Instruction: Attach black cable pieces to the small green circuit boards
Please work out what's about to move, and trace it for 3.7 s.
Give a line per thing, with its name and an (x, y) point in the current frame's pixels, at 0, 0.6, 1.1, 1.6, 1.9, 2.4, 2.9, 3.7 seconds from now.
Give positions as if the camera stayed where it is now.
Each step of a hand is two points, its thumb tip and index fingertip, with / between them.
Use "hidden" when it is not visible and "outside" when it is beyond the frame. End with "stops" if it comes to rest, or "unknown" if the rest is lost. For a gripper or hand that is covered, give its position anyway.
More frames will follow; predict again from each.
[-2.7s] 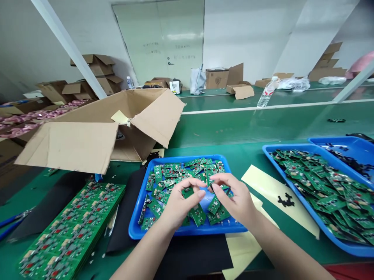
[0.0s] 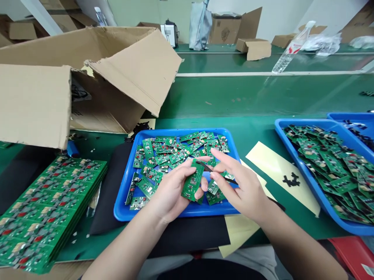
small green circuit board: (193, 180) (195, 183) (196, 182) (196, 182) (198, 180) (203, 185) (199, 185) (198, 175)
left hand: (198, 167)/(211, 157) (205, 173)/(215, 162) (204, 168)/(214, 170) (203, 166)/(210, 174) (205, 166)/(216, 168) (212, 173)/(208, 200) (207, 172)/(209, 193) (204, 184)/(208, 156)
right hand: (216, 174)/(210, 149) (214, 177)/(201, 158) (213, 177)/(202, 159) (214, 176)/(201, 160) (217, 173)/(204, 160) (216, 174)/(202, 163) (217, 180)/(225, 167) (220, 172)/(217, 172)

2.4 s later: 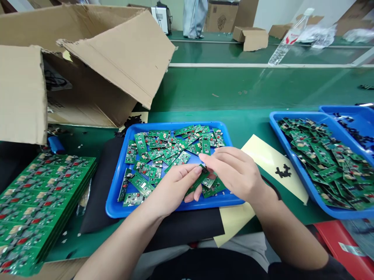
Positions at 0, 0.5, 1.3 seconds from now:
small green circuit board: (198, 180) (193, 180) (192, 169)
left hand: (207, 167)/(203, 194) (201, 166)/(204, 187) (199, 179)/(202, 150)
right hand: (211, 168)/(196, 157) (212, 174)/(220, 161) (215, 166)/(211, 166)

